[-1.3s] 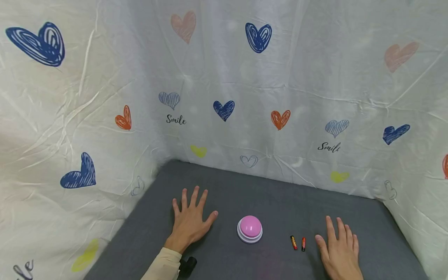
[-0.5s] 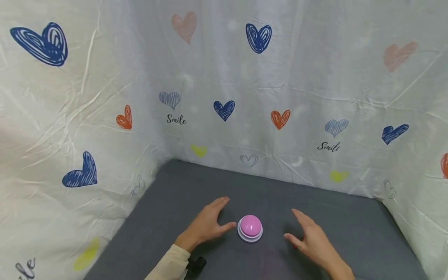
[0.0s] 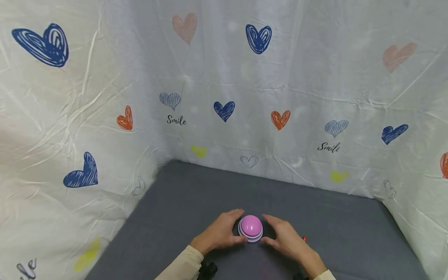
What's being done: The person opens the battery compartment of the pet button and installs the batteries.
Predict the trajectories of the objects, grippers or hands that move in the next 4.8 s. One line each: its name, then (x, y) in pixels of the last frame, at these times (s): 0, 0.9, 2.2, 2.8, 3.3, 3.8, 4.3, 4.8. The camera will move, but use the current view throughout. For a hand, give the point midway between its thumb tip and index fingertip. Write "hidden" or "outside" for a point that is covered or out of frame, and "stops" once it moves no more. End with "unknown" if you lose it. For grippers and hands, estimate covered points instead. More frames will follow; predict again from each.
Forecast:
round pink and white pet button: (251, 229) (251, 227) (255, 205) (253, 216) (252, 223) (252, 227) stops
white battery cover: hidden hidden hidden (255, 208) (254, 215) (252, 219) stops
left hand: (232, 222) (233, 222) (231, 203) (231, 207) (231, 215) (232, 220) stops
right hand: (248, 224) (243, 224) (251, 208) (250, 213) (249, 219) (247, 223) (247, 224) (250, 216)

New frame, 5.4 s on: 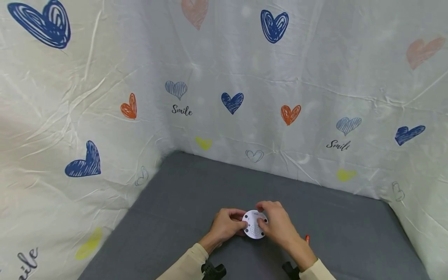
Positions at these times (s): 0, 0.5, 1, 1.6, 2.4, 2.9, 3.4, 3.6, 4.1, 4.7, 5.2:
white battery cover: (255, 216) (254, 216) (254, 217) (253, 217) (254, 216) (253, 217) (254, 217) (254, 216) (277, 208) (306, 220) (321, 236)
right hand: (244, 211) (239, 214) (239, 215) (238, 215) (237, 216) (238, 213) (239, 212) (241, 210) (262, 203) (289, 215) (302, 228)

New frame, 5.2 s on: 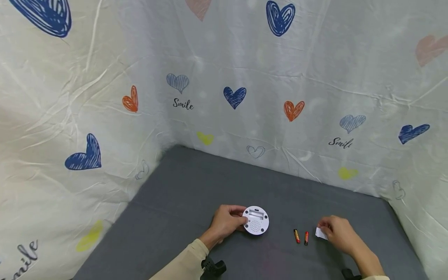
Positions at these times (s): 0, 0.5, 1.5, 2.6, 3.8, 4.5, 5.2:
white battery cover: (321, 233) (326, 244) (320, 248) stops
orange and black battery: (297, 236) (297, 236) (297, 236) (297, 236) (289, 233) (277, 210) (257, 211)
right hand: (302, 225) (306, 235) (294, 230) (280, 234) (274, 232) (261, 212) (243, 213)

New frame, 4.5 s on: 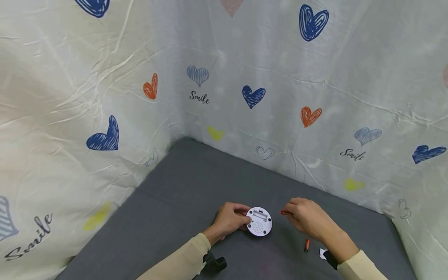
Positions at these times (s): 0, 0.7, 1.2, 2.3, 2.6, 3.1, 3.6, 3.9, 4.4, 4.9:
orange and black battery: (286, 213) (265, 212) (261, 213) (257, 212) (257, 212) (261, 213) stops
right hand: (268, 213) (250, 212) (246, 213) (246, 213) (245, 212) (257, 207) (263, 211) (259, 215) (254, 214) (251, 215)

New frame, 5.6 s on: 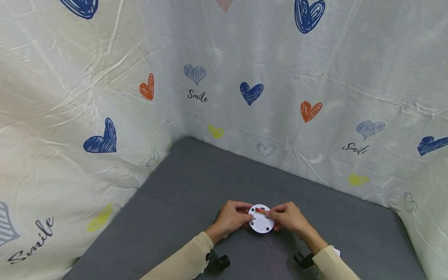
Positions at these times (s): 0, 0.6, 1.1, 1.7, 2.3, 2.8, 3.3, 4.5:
orange and black battery: (311, 241) (311, 241) (311, 241) (311, 241) (311, 241) (311, 241) (308, 243) (292, 206)
right hand: (252, 212) (267, 205) (286, 207) (294, 220) (295, 229) (296, 238) (292, 240) (272, 206)

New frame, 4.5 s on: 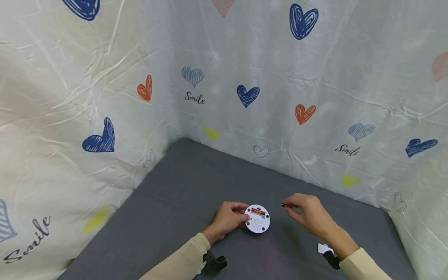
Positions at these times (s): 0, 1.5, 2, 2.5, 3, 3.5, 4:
orange and black battery: (287, 205) (257, 211) (257, 211) (256, 212) (256, 213) (255, 212) hidden
right hand: (268, 205) (241, 211) (240, 211) (241, 212) (248, 209) (245, 212) (242, 214)

